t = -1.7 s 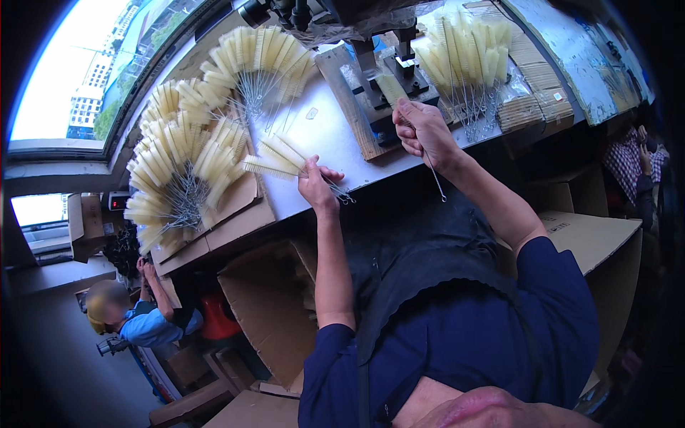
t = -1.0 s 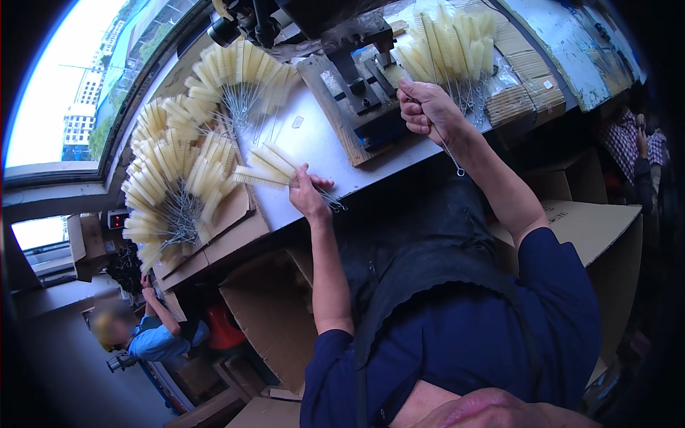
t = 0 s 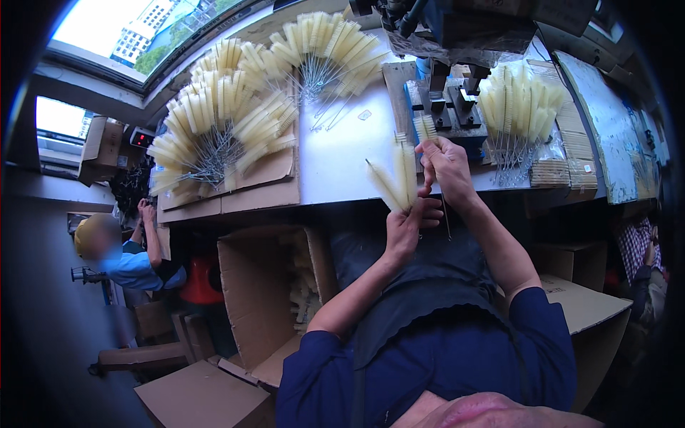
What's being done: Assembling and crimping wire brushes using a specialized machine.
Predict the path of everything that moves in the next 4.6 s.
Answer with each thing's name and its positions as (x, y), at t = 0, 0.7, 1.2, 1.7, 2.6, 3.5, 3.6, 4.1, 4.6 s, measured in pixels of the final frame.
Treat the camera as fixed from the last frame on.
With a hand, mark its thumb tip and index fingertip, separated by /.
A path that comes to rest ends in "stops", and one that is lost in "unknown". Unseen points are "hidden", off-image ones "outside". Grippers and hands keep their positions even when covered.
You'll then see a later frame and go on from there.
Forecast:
small bunch of yellow wire brushes: (399, 190) (352, 157) (336, 150) (338, 149) (360, 146) (357, 170) (355, 168) (341, 158) (333, 158)
yellow wire-handled brush: (429, 144) (441, 110) (443, 128) (472, 126) hidden hidden hidden hidden hidden
yellow wire-handled brush: hidden hidden hidden hidden hidden (454, 125) (451, 103) (403, 118) (403, 118)
left hand: (419, 197)/(427, 190) (379, 167)/(389, 165) (364, 156)/(371, 153) (365, 157)/(373, 155) (373, 162)/(390, 160) (379, 178)/(398, 180) unknown
right hand: (428, 142)/(421, 151) (460, 104)/(435, 124) (446, 126)/(445, 143) (476, 124)/(474, 141) (510, 107)/(518, 102) (448, 104)/(429, 121) (454, 102)/(431, 120) (423, 126)/(414, 139) (385, 124)/(378, 137)

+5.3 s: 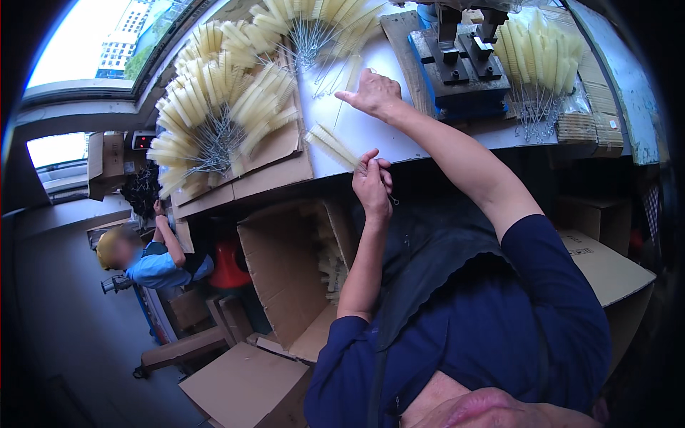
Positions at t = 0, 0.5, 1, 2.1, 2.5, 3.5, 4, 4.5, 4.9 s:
small bunch of yellow wire brushes: (340, 152) (333, 162) (344, 104) (359, 113) (368, 112) hidden hidden hidden hidden
yellow wire-handled brush: (347, 86) (366, 87) (378, 125) (500, 77) hidden hidden hidden hidden hidden
yellow wire-handled brush: hidden hidden hidden hidden hidden (459, 83) (461, 74) (437, 60) (369, 89)
yellow wire-handled brush: hidden hidden hidden hidden hidden (375, 132) (376, 132) (367, 135) (348, 130)
left hand: (371, 159)/(376, 152) (367, 166)/(371, 156) (378, 114)/(375, 107) (378, 124)/(391, 119) (392, 126)/(407, 117) (401, 140)/(422, 136) (401, 141)/(422, 137) (390, 141)/(411, 136) (370, 133)/(389, 127)
right hand: (341, 97)/(368, 81) (369, 99)/(374, 99) (407, 155)/(414, 150) (500, 77)/(500, 95) (535, 54)/(540, 58) (457, 78)/(454, 98) (461, 68)/(458, 87) (463, 39)/(433, 67) (415, 71)/(401, 87)

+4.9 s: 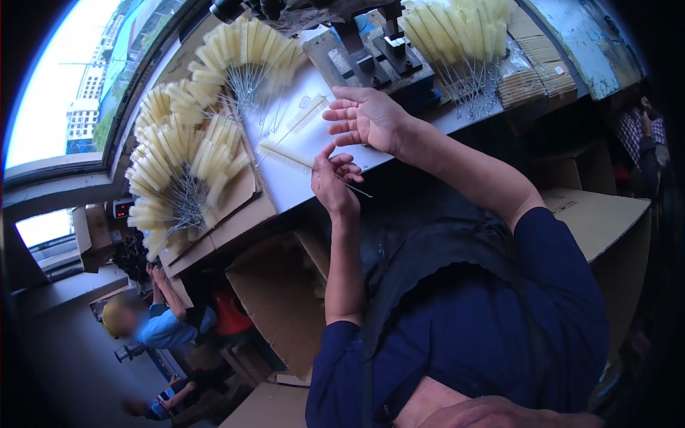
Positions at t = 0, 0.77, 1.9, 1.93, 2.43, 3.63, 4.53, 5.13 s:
yellow wire-handled brush: (302, 118) (317, 114) (424, 61) (427, 60) hidden hidden hidden hidden
yellow wire-handled brush: (295, 160) (302, 136) (324, 133) (323, 134) (370, 114) (360, 91) (435, 45) hidden
left hand: (316, 158)/(334, 147) (329, 156)/(328, 155) (349, 148)/(366, 142) (348, 148)/(365, 141) (387, 132)/(405, 135) (333, 153)/(353, 149) (326, 134)/(328, 131) (284, 58)/(239, 65)
right hand: (338, 89)/(332, 107) (344, 117)/(347, 121) (430, 55)/(430, 75) (434, 53)/(434, 74) (393, 92)/(393, 90) (358, 87)/(356, 106) (440, 43)/(434, 63) (492, 47)/(488, 40)

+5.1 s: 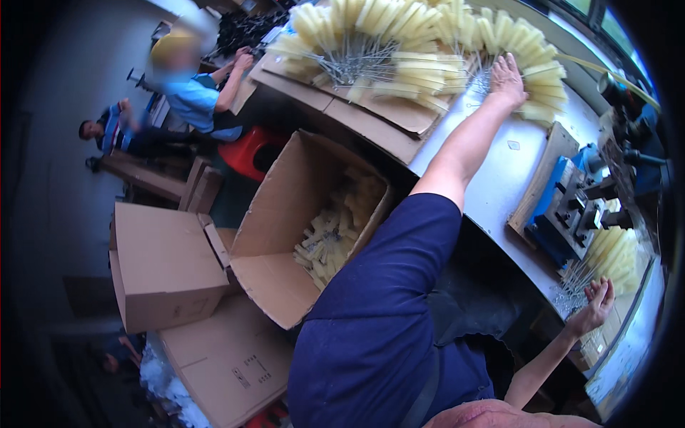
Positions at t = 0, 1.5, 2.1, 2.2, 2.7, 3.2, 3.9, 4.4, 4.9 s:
large bunch of yellow wire brushes: (516, 59) (482, 37) (483, 34) (478, 43) (473, 51) (462, 72) (492, 167) (504, 192) (452, 167)
yellow wire-handled brush: hidden hidden hidden hidden hidden hidden (528, 184) (554, 219) (586, 264)
left hand: (529, 98)/(504, 55) (481, 62)/(477, 62) (494, 60)/(491, 63) (490, 67)/(487, 69) (487, 89)/(482, 85) (488, 128)/(482, 110) (492, 218)/(492, 221) (507, 256)/(507, 248) (482, 209)/(485, 215)
right hand: (607, 286)/(610, 279) (500, 122)/(506, 107) (490, 107)/(498, 91) (492, 112)/(499, 98) (481, 103)/(479, 89) (509, 122)/(509, 112) (528, 182)/(517, 174) (561, 218)/(550, 211) (597, 266)/(591, 253)

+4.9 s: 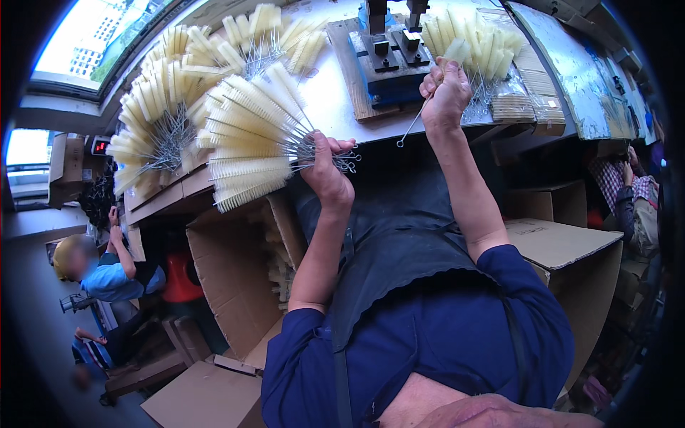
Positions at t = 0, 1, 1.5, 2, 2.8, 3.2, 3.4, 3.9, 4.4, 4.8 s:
large bunch of yellow wire brushes: (262, 137) (290, 92) (300, 89) (290, 99) (308, 90) (291, 126) (259, 149) (263, 122) (268, 116) (275, 109)
yellow wire-handled brush: (446, 71) (389, 66) (395, 70) (422, 62) hidden hidden hidden hidden hidden hidden
yellow wire-handled brush: hidden hidden hidden hidden hidden (398, 78) (419, 71) (391, 69) (370, 64) (419, 61)
left hand: (319, 135)/(327, 137) (333, 110)/(333, 102) (329, 110)/(340, 105) (330, 113)/(333, 118) (338, 120)/(350, 119) (347, 132)/(353, 132) (325, 138)/(332, 137) (323, 122)/(328, 124) (326, 120)/(328, 119) (332, 117)/(332, 115)
right hand: (455, 61)/(439, 60) (386, 30)/(369, 53) (390, 62)/(387, 78) (419, 53)/(413, 67) (384, 67)/(380, 70) (396, 65)/(379, 73) (433, 58)/(408, 56) (393, 47)/(373, 61) (363, 58)/(356, 71) (417, 55)/(410, 71)

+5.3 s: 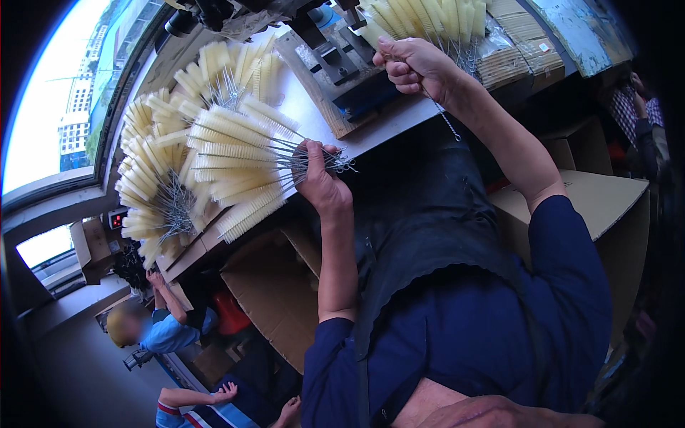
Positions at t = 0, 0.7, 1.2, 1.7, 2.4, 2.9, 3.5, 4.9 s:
large bunch of yellow wire brushes: (250, 158) (294, 144) (258, 153) (253, 153) (243, 170) (259, 139) (259, 145) (293, 146)
yellow wire-handled brush: hidden (353, 83) (352, 73) (305, 99) (313, 145) (355, 161) (385, 50) hidden
left hand: (311, 144)/(312, 144) (363, 148)/(370, 145) (313, 152)/(321, 144) (315, 149)/(316, 144) (288, 160)/(288, 156) (329, 140)/(328, 138) (323, 139)/(326, 139) (366, 156)/(368, 155)
right hand: (381, 38)/(381, 59) (343, 76)/(340, 94) (336, 48)/(330, 77) (325, 72)/(323, 89) (358, 150)/(347, 138) (348, 148)/(354, 155) (382, 49)/(385, 63) (321, 87)/(325, 98)

